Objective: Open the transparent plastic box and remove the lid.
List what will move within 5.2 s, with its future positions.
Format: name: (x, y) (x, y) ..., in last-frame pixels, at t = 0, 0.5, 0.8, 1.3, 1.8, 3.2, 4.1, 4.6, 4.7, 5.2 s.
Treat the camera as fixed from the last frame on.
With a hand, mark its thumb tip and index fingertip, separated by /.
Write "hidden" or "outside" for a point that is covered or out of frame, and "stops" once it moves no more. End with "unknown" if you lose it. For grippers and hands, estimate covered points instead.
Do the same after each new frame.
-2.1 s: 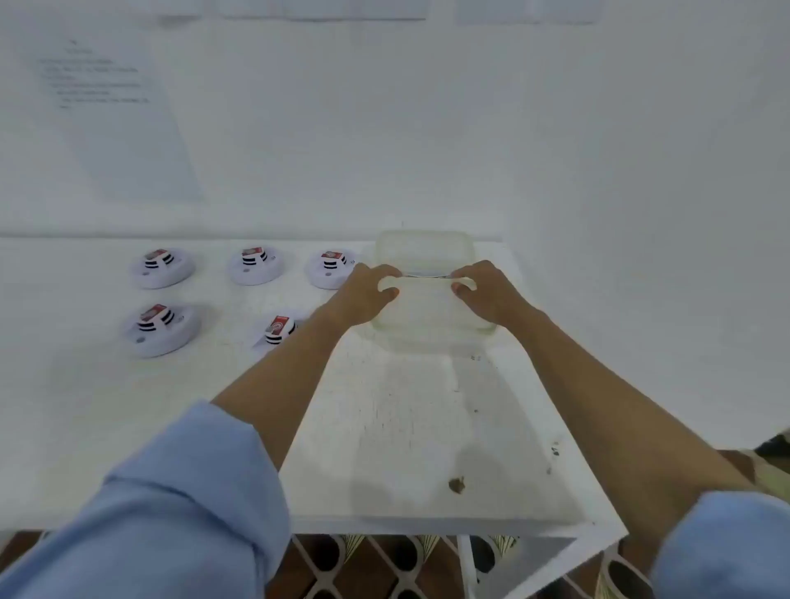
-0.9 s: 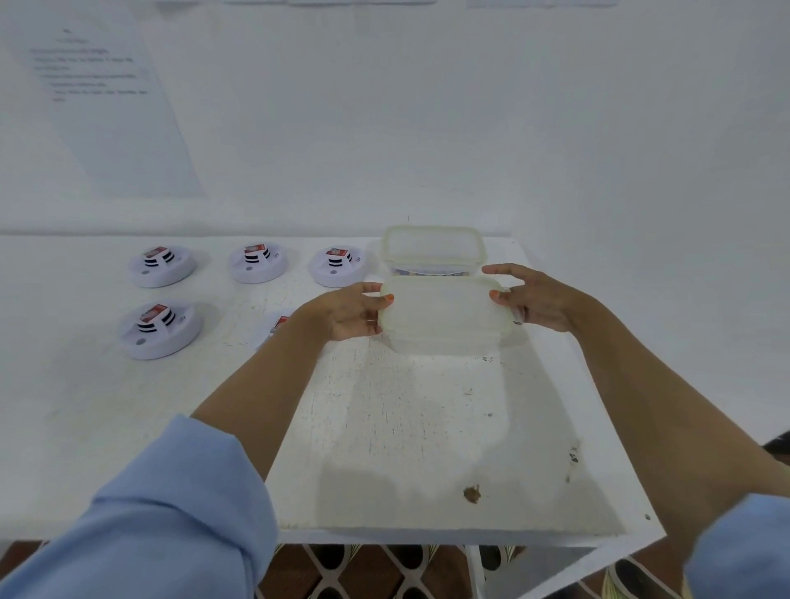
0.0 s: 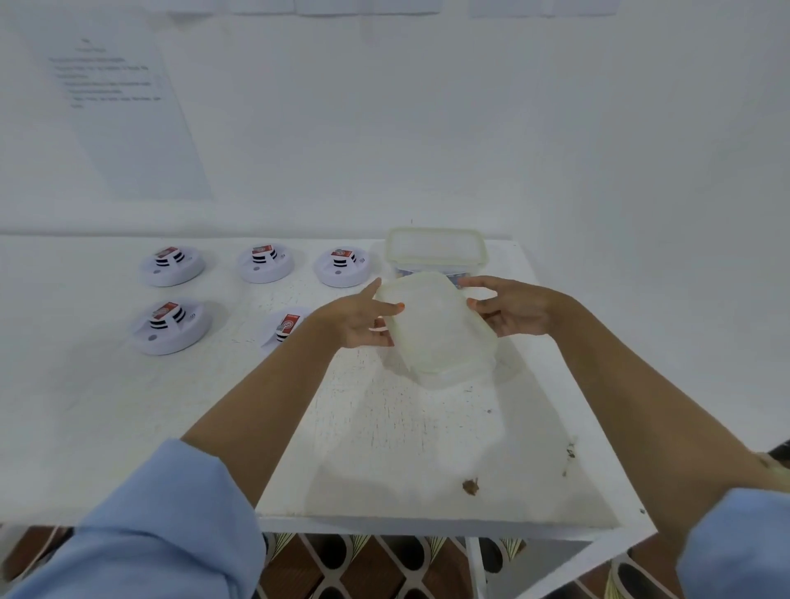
empty clear plastic box: (442, 343) (439, 343) (441, 339) (436, 335) (435, 311) stops
clear lid with green rim: (437, 322) (435, 322) (437, 322) (436, 319) (441, 299) (444, 383) (440, 399) stops
left hand: (406, 310)/(395, 285) (405, 308)/(402, 306) (409, 314)/(374, 284) (391, 297)/(374, 271) (396, 302)/(397, 290) (349, 397)/(384, 390) (382, 258)/(384, 248) (393, 245)/(383, 242) (394, 247)/(384, 241) (396, 251)/(396, 234)
right hand: (465, 307)/(454, 286) (466, 309)/(453, 286) (463, 298)/(457, 271) (485, 328)/(485, 316) (488, 287)/(487, 287) (536, 405)/(505, 395) (498, 260)/(493, 247) (474, 252)/(468, 231) stops

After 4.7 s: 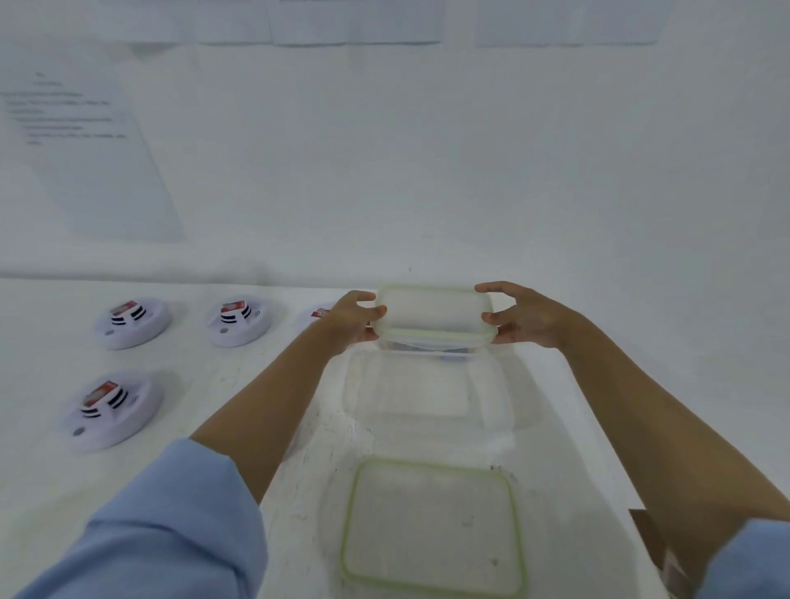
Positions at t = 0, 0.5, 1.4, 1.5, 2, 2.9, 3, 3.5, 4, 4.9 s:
clear lid with green rim: (433, 312) (435, 312) (438, 301) (437, 302) (440, 302) (440, 299) (440, 299) (432, 296) (443, 256) (432, 516)
left hand: (384, 310)/(375, 299) (387, 314)/(388, 292) (409, 302)/(395, 300) (415, 303)/(389, 289) (412, 305)/(387, 282) (395, 276)/(379, 262) (400, 293)/(391, 275) (370, 300)/(376, 279) (352, 265)/(355, 246) (354, 526)/(355, 480)
right hand: (480, 321)/(471, 293) (483, 322)/(471, 291) (473, 273)/(458, 265) (467, 277)/(455, 267) (462, 289)/(453, 266) (474, 292)/(478, 266) (475, 303)/(473, 274) (477, 295)/(490, 273) (519, 279)/(520, 256) (505, 535)/(497, 482)

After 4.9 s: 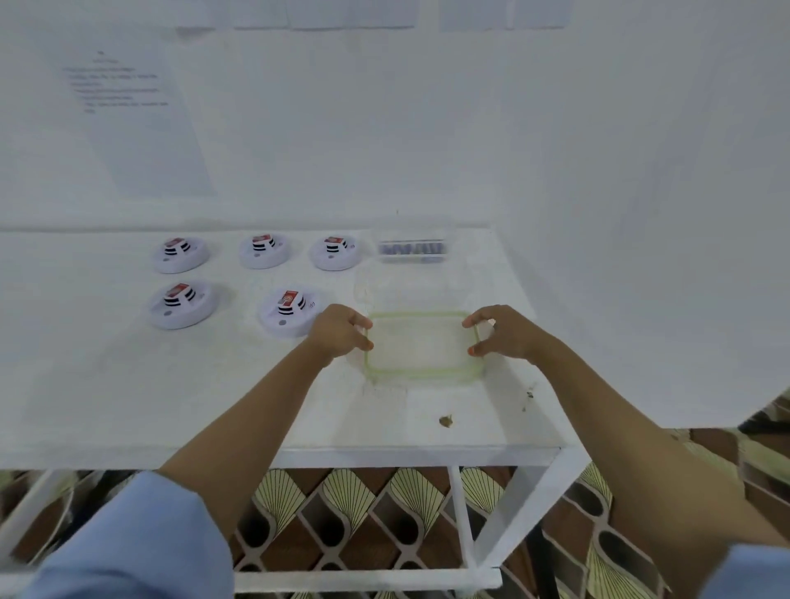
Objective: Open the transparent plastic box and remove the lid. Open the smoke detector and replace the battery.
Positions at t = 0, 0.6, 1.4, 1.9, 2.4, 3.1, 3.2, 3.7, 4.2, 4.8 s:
clear lid with green rim: (422, 343) (424, 334) (423, 327) stops
white round smoke detector: (291, 310) (291, 310) (291, 310) (291, 310) (293, 309) (327, 248) (342, 232) (398, 227) (397, 230) (390, 229)
white mounting plate: hidden hidden hidden hidden hidden hidden (352, 230) (400, 225) stops
left hand: (372, 351)/(370, 330) (373, 341)/(368, 320) (347, 290)/(338, 265) (282, 316)/(277, 271) (286, 344)/(285, 292) (329, 286)/(328, 228) (350, 275)/(344, 222) (405, 266)/(379, 203) (406, 264)/(390, 208) (397, 264)/(386, 208)
right hand: (470, 352)/(464, 326) (467, 340)/(462, 315) (438, 285)/(442, 254) (297, 318)/(313, 275) (296, 338)/(311, 285) (339, 241)/(349, 209) (358, 227)/(358, 209) (402, 235)/(407, 213) (398, 240)/(405, 215) (396, 248)/(385, 210)

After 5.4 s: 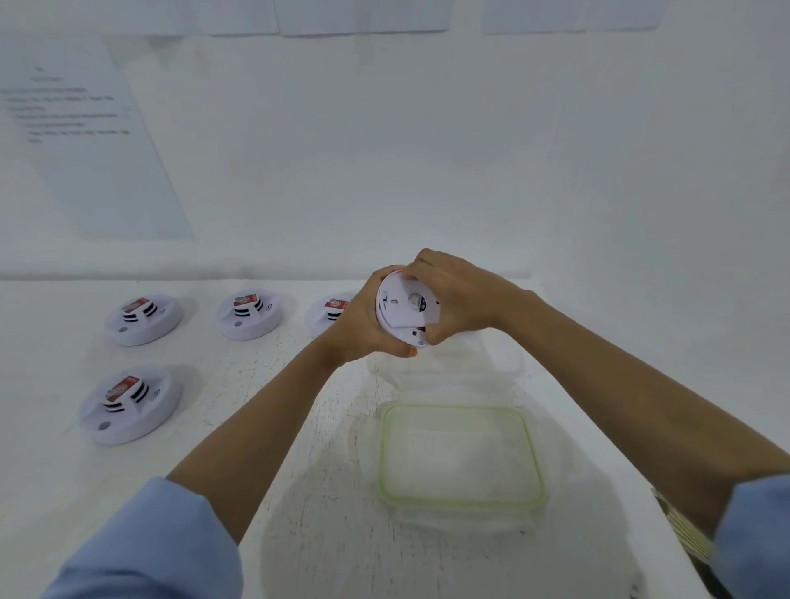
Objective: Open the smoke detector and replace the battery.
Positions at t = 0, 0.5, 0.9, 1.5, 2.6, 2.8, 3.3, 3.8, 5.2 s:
white round smoke detector: (410, 306) (392, 304) (378, 335) (377, 338) (383, 301) (390, 301) (387, 301) (397, 293) (368, 288)
white mounting plate: (416, 303) (437, 323) (448, 429) (449, 442) stops
red AA battery: hidden hidden (401, 351) (402, 352) (407, 303) (409, 300) (459, 355) (471, 353) (471, 353)
red AA battery: hidden hidden (392, 335) (394, 335) (398, 303) (402, 304) (406, 302) (416, 293) (452, 365)
left hand: (418, 353)/(410, 276) (402, 356)/(390, 272) (389, 394)/(371, 297) (392, 400)/(369, 301) (393, 347)/(374, 274) (399, 347)/(381, 274) (396, 347)/(375, 272) (409, 338)/(385, 264) (382, 333)/(354, 263)
right hand: (421, 335)/(409, 281) (445, 363)/(427, 303) (463, 468)/(435, 404) (387, 358)/(383, 307) (396, 313)/(393, 284) (399, 326)/(397, 290) (464, 372)/(456, 328) (403, 300)/(417, 283) (444, 343)/(455, 331)

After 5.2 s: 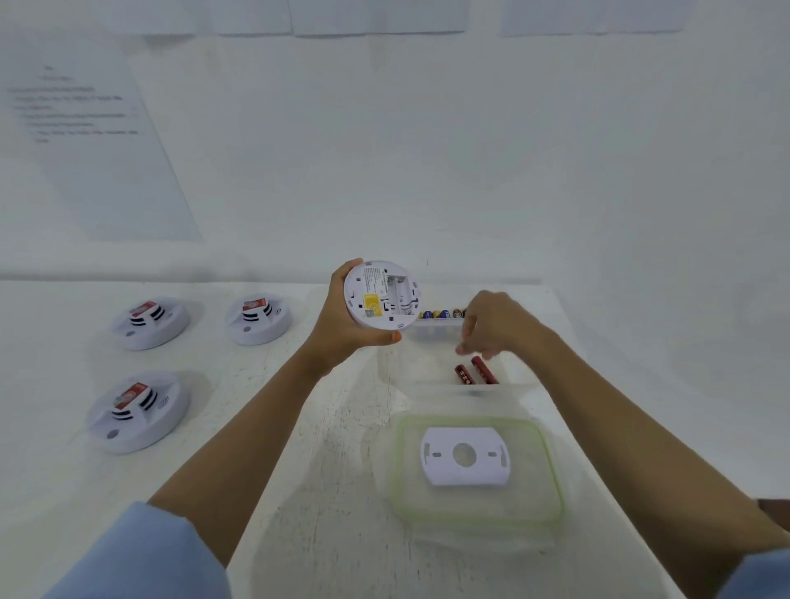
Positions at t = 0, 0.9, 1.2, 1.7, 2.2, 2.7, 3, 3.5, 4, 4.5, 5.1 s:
white round smoke detector: (381, 295) (397, 285) (404, 286) (403, 285) (393, 282) (395, 283) (395, 283) (392, 283) (386, 299) (368, 371) (373, 369)
blue and yellow AA battery: hidden (440, 270) (419, 285) (415, 282) (403, 280) (406, 282) (405, 281) (403, 282) (401, 299) (384, 369) (390, 367)
blue and yellow AA battery: hidden hidden hidden hidden hidden hidden (440, 271) (414, 282) (413, 299) (398, 370) (404, 369)
left hand: (395, 342)/(367, 269) (408, 331)/(383, 262) (415, 332)/(391, 261) (414, 330)/(392, 257) (403, 324)/(381, 260) (405, 326)/(381, 260) (405, 328)/(381, 258) (400, 334)/(375, 261) (399, 353)/(371, 274) (390, 438)/(351, 336) (388, 432)/(353, 336)
right hand: (458, 353)/(469, 340) (439, 273)/(445, 253) (415, 284)/(414, 284) (415, 303)/(419, 280) (443, 276)/(433, 272) (439, 317)/(435, 313) (439, 269)/(440, 256) (410, 275)/(412, 263) (413, 292)/(406, 285) (461, 471)/(453, 433) (451, 492)/(443, 420)

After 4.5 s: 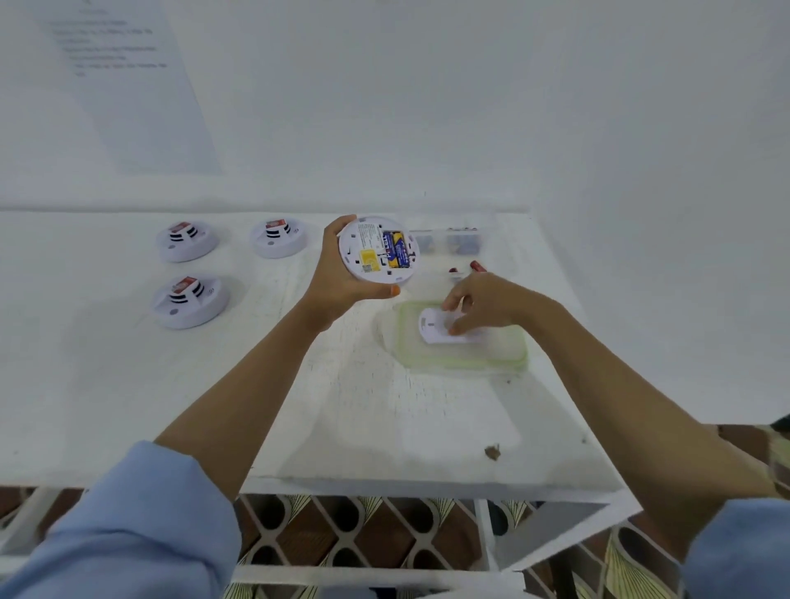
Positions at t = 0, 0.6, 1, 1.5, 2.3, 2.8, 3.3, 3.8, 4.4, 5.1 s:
white round smoke detector: (378, 251) (382, 249) (384, 223) (404, 208) (411, 206) (410, 203) (408, 196) (390, 192) (313, 259) (316, 279)
white mounting plate: (449, 325) (448, 326) (432, 207) (410, 207) (414, 204) (413, 202) (413, 194) hidden hidden hidden
blue and yellow AA battery: (390, 249) (394, 247) (397, 222) hidden hidden hidden hidden hidden hidden hidden
blue and yellow AA battery: (401, 249) (406, 248) (408, 227) hidden hidden hidden hidden hidden hidden hidden
left hand: (395, 299)/(363, 227) (393, 297)/(365, 223) (396, 271)/(373, 198) (417, 251)/(397, 184) (424, 247)/(402, 182) (423, 240)/(401, 181) (423, 236)/(399, 176) (415, 220)/(369, 144) (308, 283)/(303, 239) (306, 297)/(304, 252)
right hand: (449, 332)/(444, 310) (442, 349)/(436, 305) (428, 237)/(421, 188) (406, 230)/(396, 185) (408, 225)/(397, 185) (405, 218)/(396, 186) (403, 213)/(399, 161) (381, 202)/(388, 175) (311, 285)/(311, 238) (308, 302)/(328, 254)

